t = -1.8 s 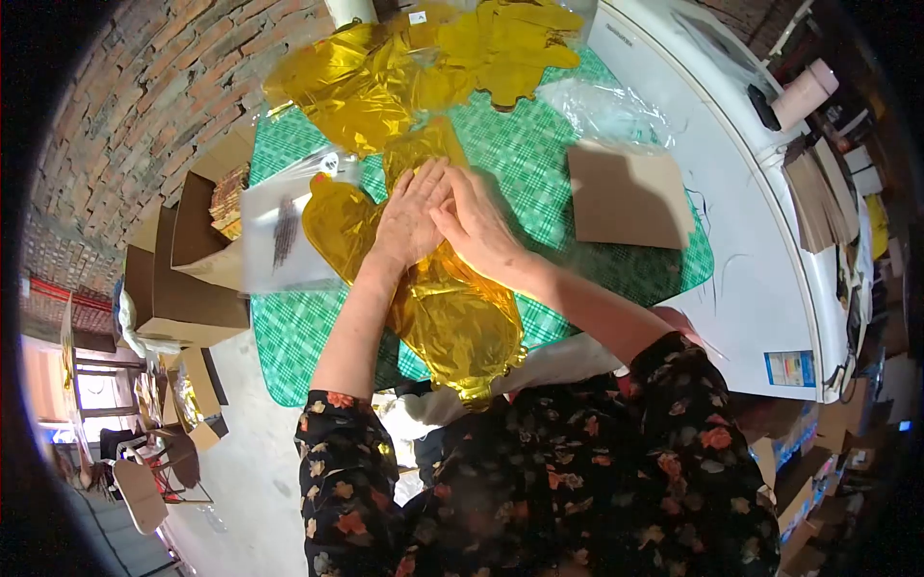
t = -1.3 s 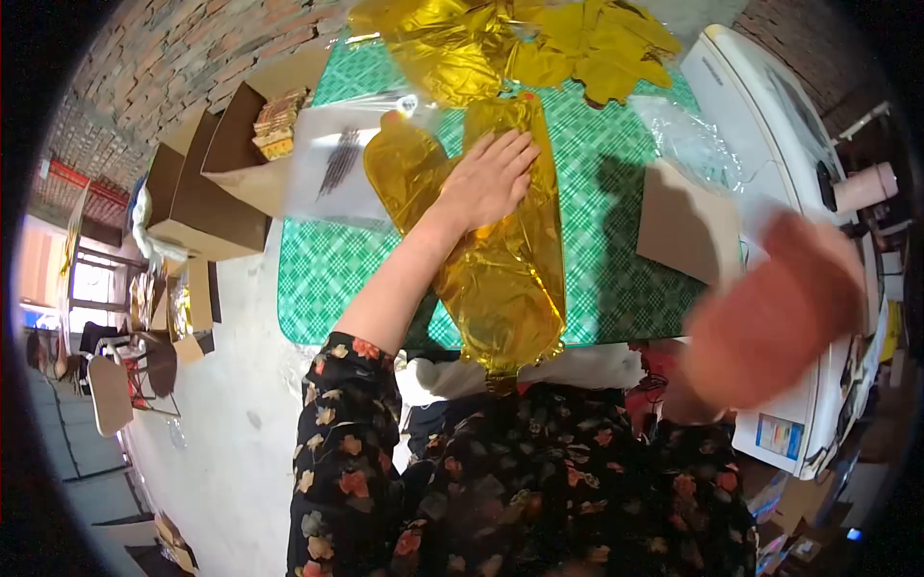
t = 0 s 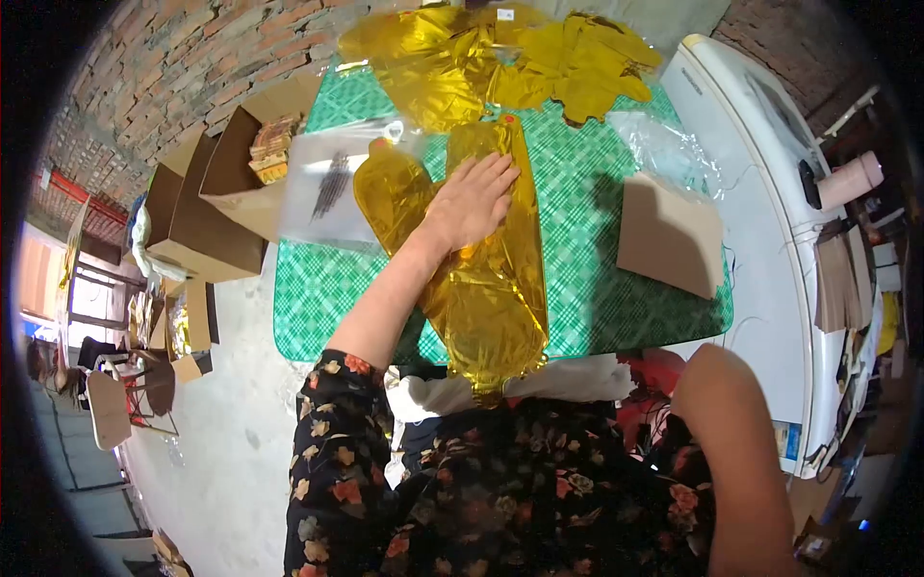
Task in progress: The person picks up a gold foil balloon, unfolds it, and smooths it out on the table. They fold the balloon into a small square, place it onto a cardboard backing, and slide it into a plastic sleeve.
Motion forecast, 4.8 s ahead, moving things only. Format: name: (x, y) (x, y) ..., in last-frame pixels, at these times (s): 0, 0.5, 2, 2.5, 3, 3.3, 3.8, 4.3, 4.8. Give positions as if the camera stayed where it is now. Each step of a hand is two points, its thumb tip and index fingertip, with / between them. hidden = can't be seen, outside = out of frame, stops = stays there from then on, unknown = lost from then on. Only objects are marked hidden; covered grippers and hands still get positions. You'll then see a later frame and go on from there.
left hand: (505, 200)/(515, 168) (506, 201)/(515, 167) (394, 261)/(411, 259) (435, 202)/(435, 185) (429, 169)/(465, 148) (419, 159)/(443, 140) (457, 215)/(452, 185) (465, 210)/(463, 184) (465, 226)/(470, 190)

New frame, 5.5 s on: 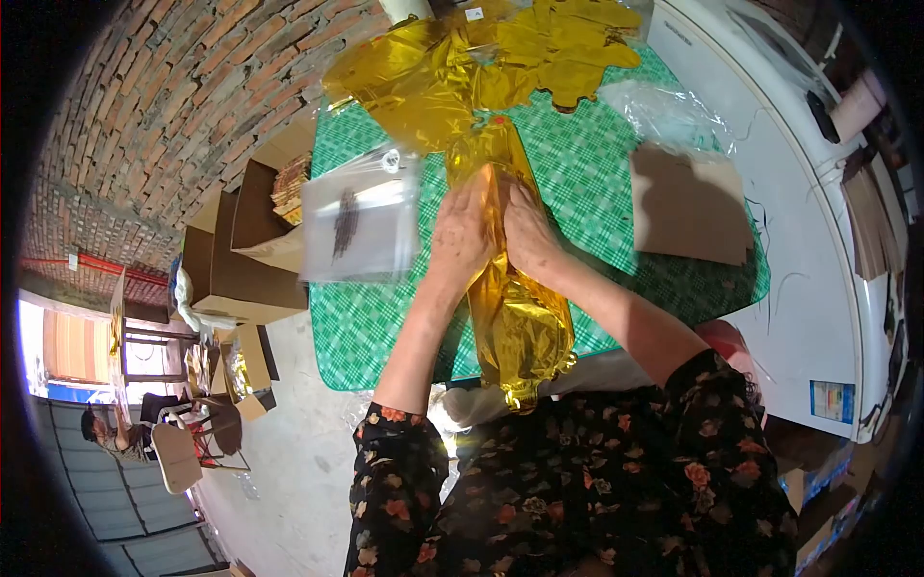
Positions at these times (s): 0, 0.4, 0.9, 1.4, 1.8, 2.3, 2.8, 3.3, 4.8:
gold foil balloon: (504, 271) (503, 270) (512, 268) (521, 258) (521, 258) (521, 253) (524, 264) (520, 252) (522, 269)
left hand: (489, 215)/(486, 172) (494, 219)/(486, 172) (508, 222)/(486, 180) (510, 220)/(490, 180) (510, 219)/(489, 179) (511, 217)/(486, 173) (523, 232)/(499, 183) (531, 260)/(502, 209) (506, 241)/(484, 194)
right hand: (503, 218)/(496, 191) (503, 212)/(501, 167) (502, 198)/(520, 156) (555, 138)/(555, 107) (520, 198)/(503, 176) (512, 192)/(495, 165) (513, 193)/(491, 165) (505, 192)/(485, 164) (491, 197)/(467, 169)

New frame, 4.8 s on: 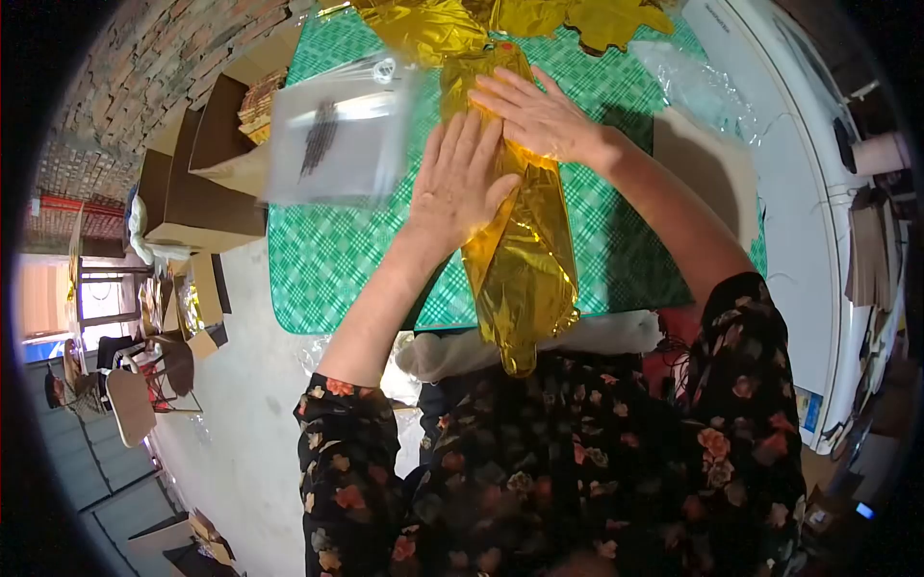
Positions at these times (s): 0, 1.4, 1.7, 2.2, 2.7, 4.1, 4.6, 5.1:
gold foil balloon: (523, 209) (525, 189) (523, 188) (530, 209) (535, 209) (535, 230) (531, 228) (535, 216)
left hand: (513, 175)/(496, 118) (524, 217)/(522, 159) (526, 218)/(522, 159) unknown
right hand: (497, 125)/(474, 90) (508, 92)/(493, 61) (507, 83)/(494, 55) (524, 97)/(509, 68) (476, 144)/(450, 112) (511, 352)/(484, 294) (501, 353)/(472, 301) (514, 377)/(478, 333)

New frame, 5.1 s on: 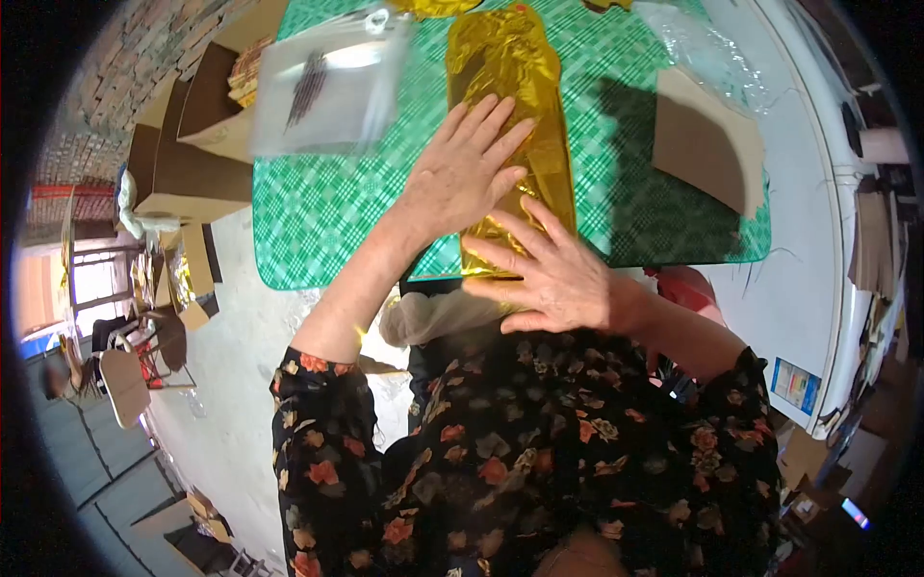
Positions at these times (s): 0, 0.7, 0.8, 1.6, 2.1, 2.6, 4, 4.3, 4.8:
gold foil balloon: (531, 162) (539, 152) (540, 151) (522, 153) (509, 172) (513, 169) (513, 170) (513, 172) (513, 160)
cardboard backing sheet: (707, 140) (702, 139) (705, 138) (552, 41) (502, 65) (502, 64) (506, 72) stops
left hand: (522, 169)/(527, 119) (521, 171)/(522, 97) (521, 171)/(517, 95) (483, 137)/(441, 60) (446, 112)/(429, 70) (472, 117)/(467, 78) (487, 99)/(510, 78) (483, 102)/(507, 84) (486, 103)/(505, 84)
right hand: (507, 334)/(469, 285) (703, 198)/(707, 167) (702, 196)/(708, 170) (608, 80)/(607, 54) (501, 123)/(494, 104) (516, 125)/(506, 104) (556, 272)/(525, 242) (556, 271)/(526, 241) (568, 255)/(527, 226)

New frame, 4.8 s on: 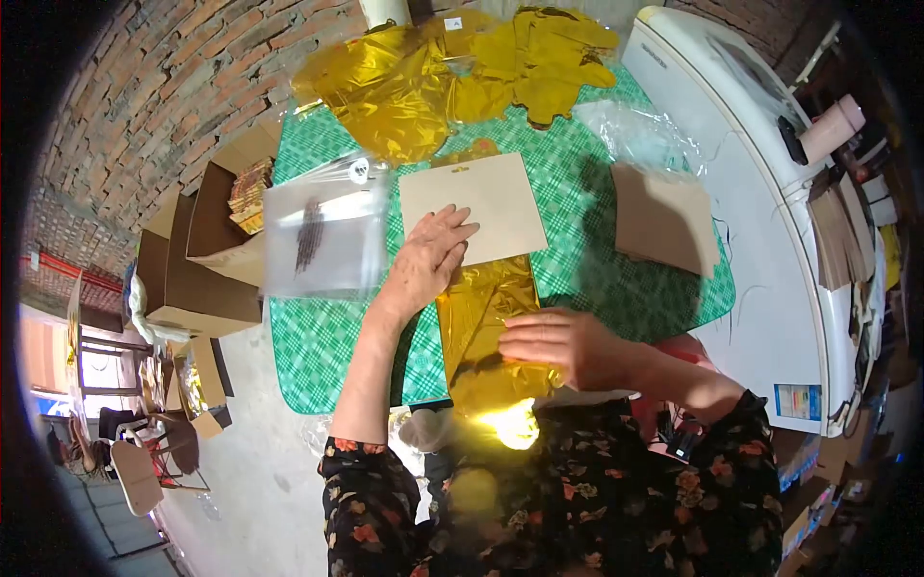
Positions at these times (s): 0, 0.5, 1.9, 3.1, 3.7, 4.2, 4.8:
gold foil balloon: (487, 296) (474, 198) (478, 280) (486, 311) (481, 310) (474, 208) (472, 218)
left hand: (459, 246)/(472, 226) (419, 200)/(443, 188) (428, 212)/(451, 204) (465, 254)/(469, 227) (466, 254)/(468, 228) (411, 204)/(445, 203) (431, 216)/(420, 189)
right hand: (542, 366)/(504, 350) (506, 158)/(489, 146) (538, 299)/(513, 288) (544, 294)/(528, 269) (525, 379)/(495, 360) (505, 181)/(502, 189) (510, 228)/(520, 206)

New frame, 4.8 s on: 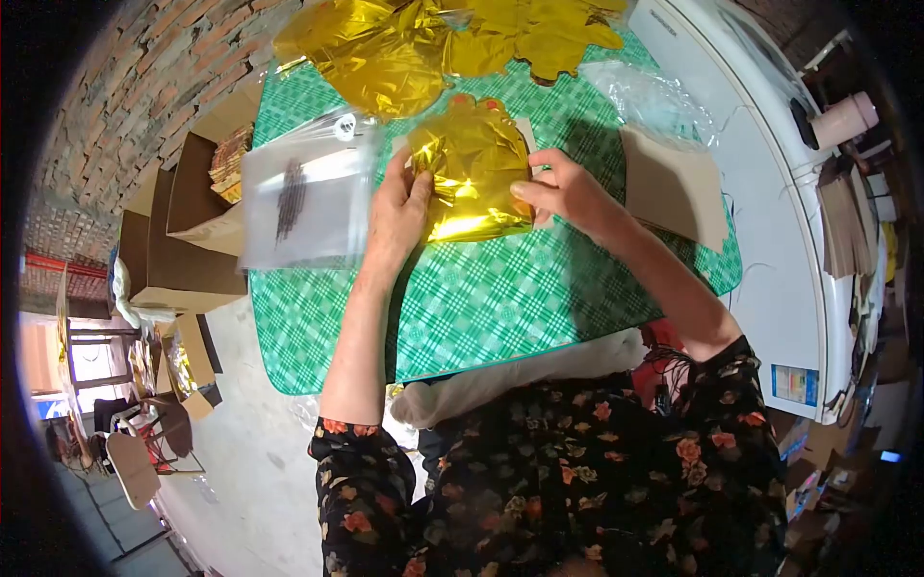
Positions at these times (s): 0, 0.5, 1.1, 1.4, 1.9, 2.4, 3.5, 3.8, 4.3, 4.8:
gold foil balloon: (471, 176) (474, 177) (482, 172) (475, 161) (476, 157) (467, 157) (473, 175) (471, 177) (481, 176) (470, 174)
left hand: (425, 174)/(413, 145) (428, 177)/(410, 143) (455, 183)/(440, 137) (502, 225)/(486, 172) (503, 222)/(490, 171) (505, 224)/(487, 170) (510, 229)/(483, 163) stops
right hand: (514, 188)/(524, 164) (525, 222)/(534, 183) (522, 225)/(534, 195) (523, 220)/(529, 189) (531, 208)/(538, 195) (492, 207)/(485, 158) (421, 144)/(418, 126) (416, 147)/(418, 131) (428, 180)/(404, 155) (436, 149)/(427, 107)

